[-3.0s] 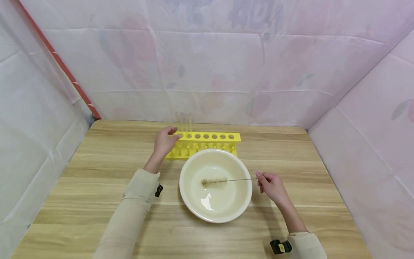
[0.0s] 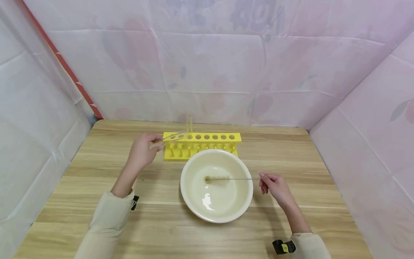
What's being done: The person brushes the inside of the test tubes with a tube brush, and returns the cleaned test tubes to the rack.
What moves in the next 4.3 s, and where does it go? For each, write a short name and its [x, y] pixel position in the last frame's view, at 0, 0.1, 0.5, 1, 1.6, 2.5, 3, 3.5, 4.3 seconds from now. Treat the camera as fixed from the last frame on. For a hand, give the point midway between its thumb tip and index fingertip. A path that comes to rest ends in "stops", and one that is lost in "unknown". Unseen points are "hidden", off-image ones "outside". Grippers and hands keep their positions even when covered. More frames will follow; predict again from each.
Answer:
wire-handled test tube brush: [234, 179] [235, 179] [239, 171] [241, 162] [240, 161] [235, 162] [235, 163] [233, 163] [231, 160]
clear glass test tube: [157, 143] [157, 147] [156, 155] [166, 158] [172, 160] [176, 160] stops
left hand: [166, 144] [164, 148] [164, 156] [175, 160] [181, 162] [184, 163] stops
right hand: [268, 181] [269, 181] [278, 174] [285, 167] [282, 166] [278, 165] [276, 166] [273, 165] [272, 162]

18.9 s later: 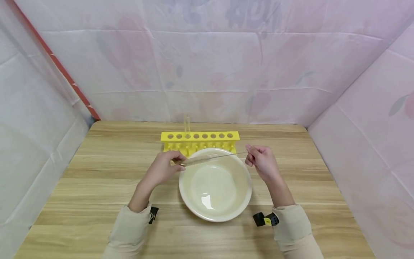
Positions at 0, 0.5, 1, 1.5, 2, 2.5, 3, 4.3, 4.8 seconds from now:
wire-handled test tube brush: [213, 158] [218, 156] [221, 157] [223, 159] [227, 158] [247, 157] [238, 159] [234, 159] [233, 160]
clear glass test tube: [179, 163] [180, 163] [182, 164] [181, 165] [168, 169] [157, 162] [166, 164] [171, 166] [171, 169]
left hand: [191, 166] [188, 166] [186, 168] [182, 170] [178, 171] [161, 167] [171, 168] [175, 168] [177, 170]
right hand: [259, 154] [262, 153] [265, 154] [267, 155] [271, 156] [290, 160] [282, 161] [278, 161] [277, 162]

